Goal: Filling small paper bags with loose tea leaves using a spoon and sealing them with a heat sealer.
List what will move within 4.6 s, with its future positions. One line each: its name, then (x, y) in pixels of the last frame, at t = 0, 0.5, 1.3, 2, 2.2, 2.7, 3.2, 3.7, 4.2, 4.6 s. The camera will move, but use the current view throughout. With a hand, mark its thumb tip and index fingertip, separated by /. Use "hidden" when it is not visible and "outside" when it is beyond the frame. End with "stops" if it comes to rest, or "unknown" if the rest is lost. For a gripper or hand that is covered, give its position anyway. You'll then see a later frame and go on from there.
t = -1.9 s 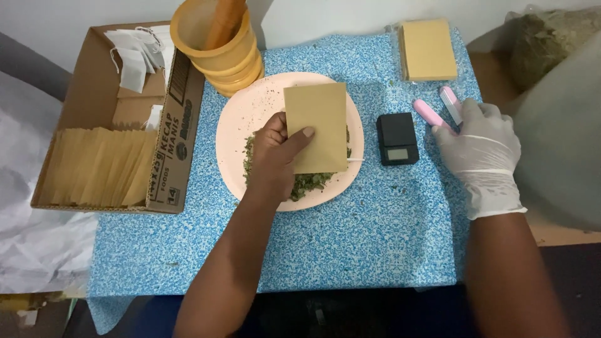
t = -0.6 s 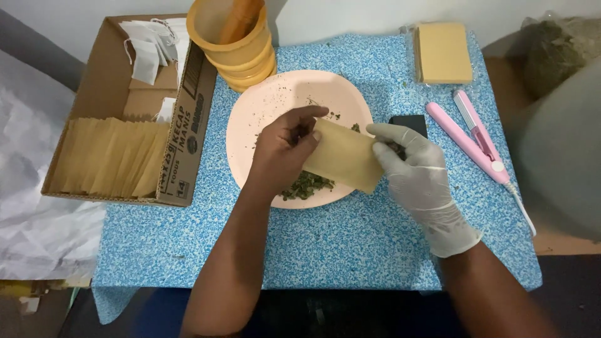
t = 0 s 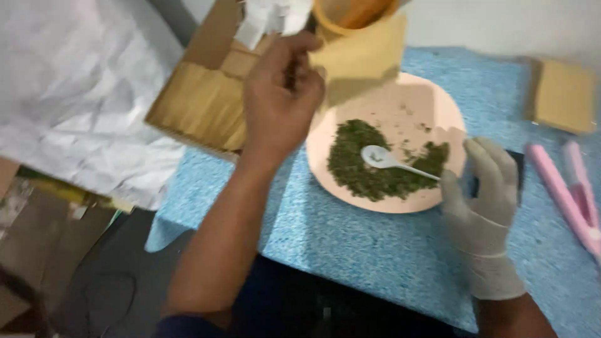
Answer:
brown paper envelope: (357, 61) (204, 69) (160, 83) (166, 89) (165, 92) (172, 94) (187, 97) (195, 103) hidden hidden
left hand: (312, 71)/(317, 47) (177, 94)/(172, 76) (141, 114)/(134, 100) (147, 120)/(139, 107) (144, 124)/(137, 109) (151, 123)/(144, 107) (167, 126)/(161, 112) (175, 134)/(173, 119) (219, 73)/(198, 42) (249, 68)/(232, 39)
right hand: (453, 169)/(469, 145) (418, 141)/(427, 116) (413, 147)/(426, 115) (417, 151)/(431, 120) (417, 151)/(430, 120) (417, 153)/(431, 120) (417, 152)/(429, 121) (419, 151)/(430, 122) stops

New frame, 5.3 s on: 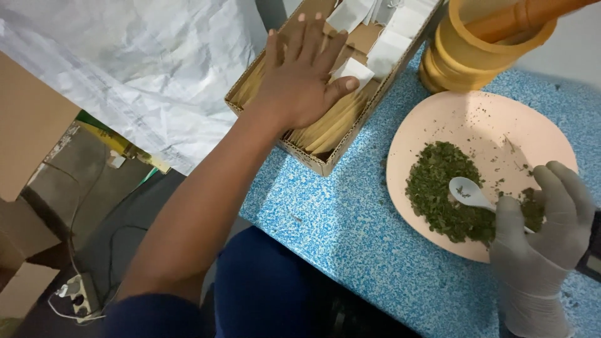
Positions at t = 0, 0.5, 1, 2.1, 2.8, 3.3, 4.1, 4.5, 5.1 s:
small white tea bag: (355, 72) (355, 72) (355, 72) (355, 72) (355, 72) (355, 72) (355, 80) (364, 39) (491, 197)
left hand: (356, 80)/(343, 31) (354, 93)/(339, 45) (352, 91)/(344, 42) (360, 101)/(365, 92) (370, 92)/(374, 78) (362, 49)/(362, 38) (344, 63)/(354, 64) (356, 37)/(344, 13) (486, 194)/(502, 171)
right hand: (513, 198)/(539, 172) (514, 197)/(543, 173) (513, 200)/(541, 174) (512, 197)/(540, 172) (512, 198)/(537, 172) (491, 189)/(508, 168) (441, 155)/(448, 130) (472, 182)/(483, 155) (506, 235)/(555, 202)

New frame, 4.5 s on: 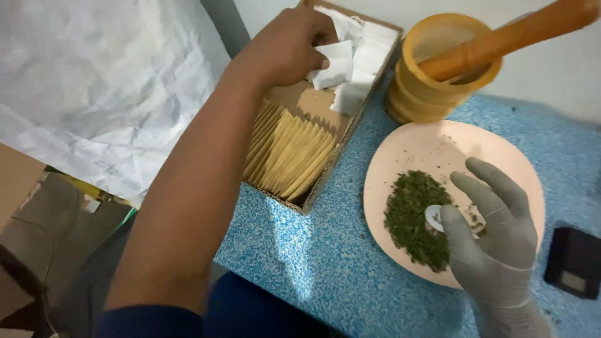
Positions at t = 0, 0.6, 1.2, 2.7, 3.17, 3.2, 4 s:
small white tea bag: (332, 64) (483, 243) (515, 280) (450, 230) (452, 236) (452, 236) (446, 231)
white plastic spoon: (437, 219) (437, 219) hidden (476, 214) (493, 210) (494, 208) (469, 207)
left hand: (325, 60)/(309, 40) (463, 223)/(477, 200) (494, 270)/(499, 246) (417, 213)/(408, 219) (419, 217)/(411, 222) (419, 217)/(412, 224) (415, 212)/(408, 217)
right hand: (450, 206)/(459, 179) (487, 263)/(532, 227) (510, 274)/(546, 250) (522, 234)/(524, 233) (540, 231)/(542, 230) (540, 230)/(541, 230) (512, 228)/(508, 222)

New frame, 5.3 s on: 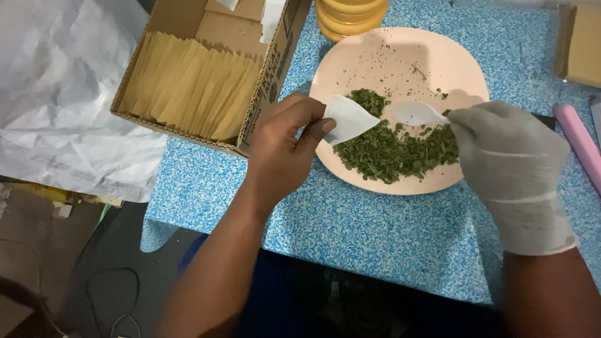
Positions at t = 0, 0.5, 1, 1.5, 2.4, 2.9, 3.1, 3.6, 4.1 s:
small white tea bag: (349, 119) (350, 121) (349, 121) (350, 121) (348, 121) (347, 122) (349, 122) (348, 120) (362, 135)
white plastic spoon: (421, 115) (401, 128) (409, 123) (400, 130) (401, 126) (407, 136) (407, 141) (393, 134) (422, 132)
left hand: (328, 119)/(324, 126) (331, 121)/(327, 126) (330, 121)/(326, 126) (331, 122)/(325, 128) (330, 121)/(324, 126) (329, 122)/(323, 129) (329, 123)/(325, 128) (328, 120)/(322, 127) (346, 132)/(342, 136)
right hand: (454, 113)/(451, 117) (429, 124)/(425, 125) (442, 124)/(437, 125) (427, 128)/(426, 128) (432, 128)/(429, 124) (448, 124)/(432, 132) (442, 128)/(434, 138) (425, 134)/(418, 133) (458, 139)/(451, 133)

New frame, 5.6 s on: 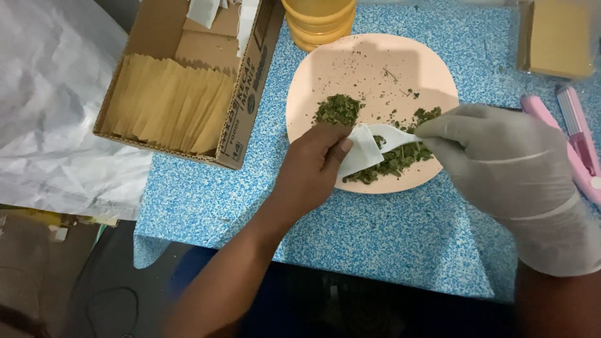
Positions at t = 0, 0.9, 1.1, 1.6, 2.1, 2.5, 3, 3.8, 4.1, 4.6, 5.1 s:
small white tea bag: (359, 152) (351, 135) (351, 137) (352, 136) (349, 133) (326, 128) (313, 125) (300, 111) (298, 113) (297, 113) (323, 119)
white plastic spoon: (395, 137) (369, 111) (373, 109) (374, 112) (372, 117) (396, 85) (383, 124) (351, 159) (373, 128) (368, 125) (388, 140)
pile of loose green tea leaves: (381, 152) (381, 152) (381, 152) (381, 152) (381, 152) (381, 152) (381, 152) (340, 151) (351, 148) (349, 142) (365, 133)
left hand: (347, 141)/(354, 131) (351, 146)/(351, 122) (347, 143)/(349, 122) (335, 127)/(343, 142) (333, 127)/(354, 112) (306, 112)/(317, 110) (319, 121)/(309, 108) (292, 106)/(298, 100) (290, 108)/(297, 101) (290, 107)/(296, 101) (317, 118)/(321, 103)
right hand: (428, 133)/(425, 130) (503, 112)/(454, 132) (454, 78)/(433, 106) (442, 99)/(429, 107) (444, 105)/(403, 103) (443, 72)/(440, 68) (412, 113)/(409, 116) (375, 150)/(369, 144) (404, 122)/(402, 127) (393, 118)/(392, 126) (415, 141)/(406, 135)

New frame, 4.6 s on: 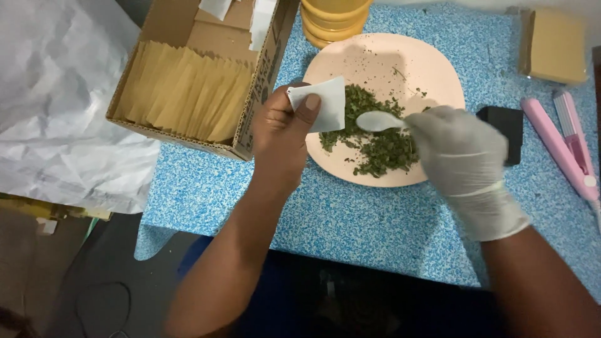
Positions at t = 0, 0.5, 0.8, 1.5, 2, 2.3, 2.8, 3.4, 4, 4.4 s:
small white tea bag: (320, 105) (343, 113) (341, 111) (339, 111) stops
white plastic spoon: (382, 121) (400, 137) (426, 132) (440, 121) (424, 115) (389, 129) (426, 112) (407, 112) (425, 115) (408, 125)
pile of loose green tea leaves: (372, 134) (384, 128) (388, 124) (385, 125) (384, 126) (381, 126) (380, 127) (378, 129) (377, 129) (373, 129)
left hand: (315, 99)/(318, 93) (338, 112)/(340, 97) (336, 109)/(340, 102) (334, 108)/(338, 102) (331, 108)/(338, 96) stops
right hand: (408, 116)/(406, 123) (427, 139)/(418, 133) (463, 132)/(456, 132) (494, 131)/(479, 141) (460, 107)/(451, 112) (419, 120)/(410, 122) (459, 104)/(449, 107) (440, 104)/(440, 126) (464, 109)/(448, 108) (451, 123)/(453, 147)

